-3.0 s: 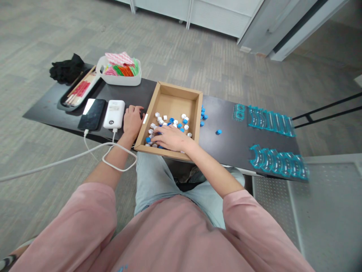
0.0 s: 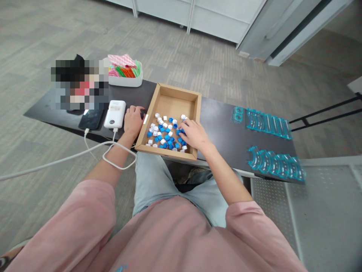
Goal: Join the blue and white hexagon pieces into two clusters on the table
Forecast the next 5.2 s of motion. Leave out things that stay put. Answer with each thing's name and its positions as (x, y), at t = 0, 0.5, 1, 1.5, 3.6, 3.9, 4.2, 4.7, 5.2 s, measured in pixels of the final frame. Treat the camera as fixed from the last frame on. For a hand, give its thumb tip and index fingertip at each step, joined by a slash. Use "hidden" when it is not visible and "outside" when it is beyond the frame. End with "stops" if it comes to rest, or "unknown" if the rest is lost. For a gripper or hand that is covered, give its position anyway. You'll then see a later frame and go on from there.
bunch of curved teal track pieces: (260, 159) (260, 159) (260, 159) (260, 159) (253, 156) (237, 151) (224, 147) (217, 145) (191, 128)
curved teal track piece: (273, 163) (273, 163) (273, 163) (273, 163) hidden (259, 153) (244, 146) (235, 143) (235, 144)
right hand: (180, 133)/(176, 130) (178, 141)/(174, 140) (168, 144)/(162, 140) (192, 125)/(186, 123) (241, 159)/(251, 150) (225, 156)/(234, 143) (215, 154)/(215, 144) (212, 152)/(210, 144) (184, 138)/(180, 129)

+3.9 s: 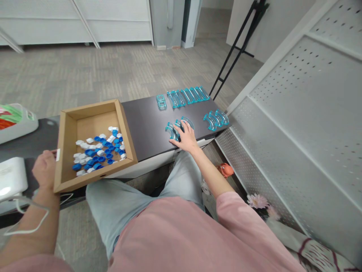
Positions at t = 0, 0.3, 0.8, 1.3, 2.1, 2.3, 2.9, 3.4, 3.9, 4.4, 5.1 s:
bunch of curved teal track pieces: (176, 131) (162, 134) (154, 137) (109, 139) (96, 153) (94, 156) (99, 158) (104, 154) stops
curved teal track piece: (188, 122) (173, 124) (164, 127) (163, 128) (163, 128) (163, 128) (163, 128) (168, 127) (119, 118) (106, 118) (106, 118)
curved teal track piece: (225, 118) (225, 118) (225, 118) (225, 118) (225, 118) (225, 118) (225, 118) (225, 118) (225, 118) (225, 118) (204, 116)
left hand: (60, 152)/(76, 147) (48, 153)/(62, 155) (52, 152)/(64, 153) (55, 151)/(67, 152) (56, 150)/(70, 152) (56, 150)/(70, 151) (55, 150)/(70, 151) (62, 151)/(70, 152) (63, 151)/(72, 151) (63, 151)/(73, 151) (67, 158)/(79, 156)
right hand: (171, 141)/(171, 126) (160, 145)/(156, 137) (156, 145)/(150, 139) (112, 152)/(104, 146) (110, 155)/(103, 153) (108, 158)/(107, 160) (109, 161)/(113, 158) (168, 130)/(167, 125) (121, 124)/(117, 122) (138, 109)/(137, 103) (209, 122)/(215, 117)

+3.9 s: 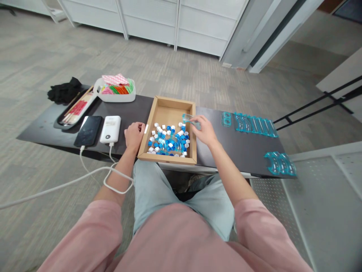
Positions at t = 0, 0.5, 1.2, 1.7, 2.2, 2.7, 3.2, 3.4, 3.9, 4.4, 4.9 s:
curved teal track piece: (192, 120) (174, 112) stops
bunch of curved teal track pieces: (277, 164) (277, 164) (277, 162) (240, 150) (217, 142) (192, 121) (168, 112) (165, 119) (167, 117) (170, 117) (170, 118)
curved teal track piece: (291, 165) (291, 165) (267, 153) (251, 145) (221, 138) stops
left hand: (143, 125)/(145, 128) (143, 126)/(145, 128) (145, 133)/(150, 135) (141, 129)/(142, 128) (142, 127)/(144, 129) (143, 127)/(145, 130) stops
right hand: (192, 126)/(188, 123) (207, 118)/(207, 113) (268, 161)/(277, 159) (234, 155)/(238, 148) (213, 148)/(214, 141) (191, 128)/(191, 122) (171, 115)/(169, 111) (168, 123)/(165, 120) (169, 116)/(168, 114) (175, 119)/(175, 112) (175, 126)/(171, 120)

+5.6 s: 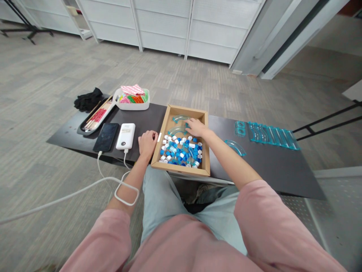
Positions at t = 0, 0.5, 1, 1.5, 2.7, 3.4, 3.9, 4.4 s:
right hand: (186, 128)/(182, 122) (189, 133)/(185, 128) (187, 134)/(181, 121) (185, 128)/(184, 128) (185, 128)/(179, 125) (185, 134)/(179, 124) (178, 126)/(173, 121) unknown

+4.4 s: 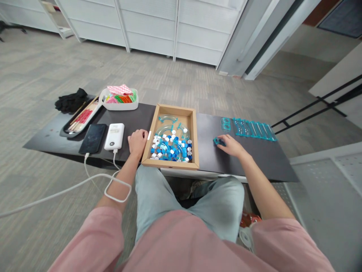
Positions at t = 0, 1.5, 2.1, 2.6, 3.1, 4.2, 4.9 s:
short teal track pieces: (226, 124) (226, 124) (226, 125) (215, 129) (182, 124) hidden hidden
wavy teal track pieces: (242, 128) (242, 128) (242, 128) (242, 128) (242, 128) (241, 127) (225, 135)

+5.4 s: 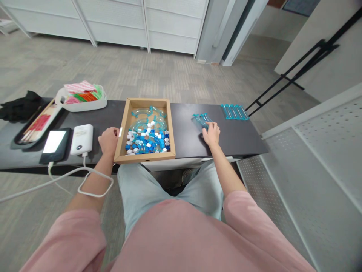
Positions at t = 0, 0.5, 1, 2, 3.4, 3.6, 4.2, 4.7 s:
straight teal track pieces: (235, 113) (235, 113) (235, 113) (235, 113) (235, 112) (234, 112) (203, 126) (203, 125)
left hand: (116, 133)/(119, 133) (117, 131)/(120, 133) (117, 131)/(122, 133) (118, 131)/(122, 133) (116, 132)/(118, 127) (115, 135)/(118, 125) (115, 133)/(116, 132) (117, 131)/(120, 133)
right hand: (204, 130)/(205, 124) (202, 131)/(199, 127) (203, 130)/(201, 121) (202, 132)/(205, 125) (224, 120)/(230, 112) (222, 119)/(228, 114) (201, 136)/(199, 137) (166, 126)/(162, 125)

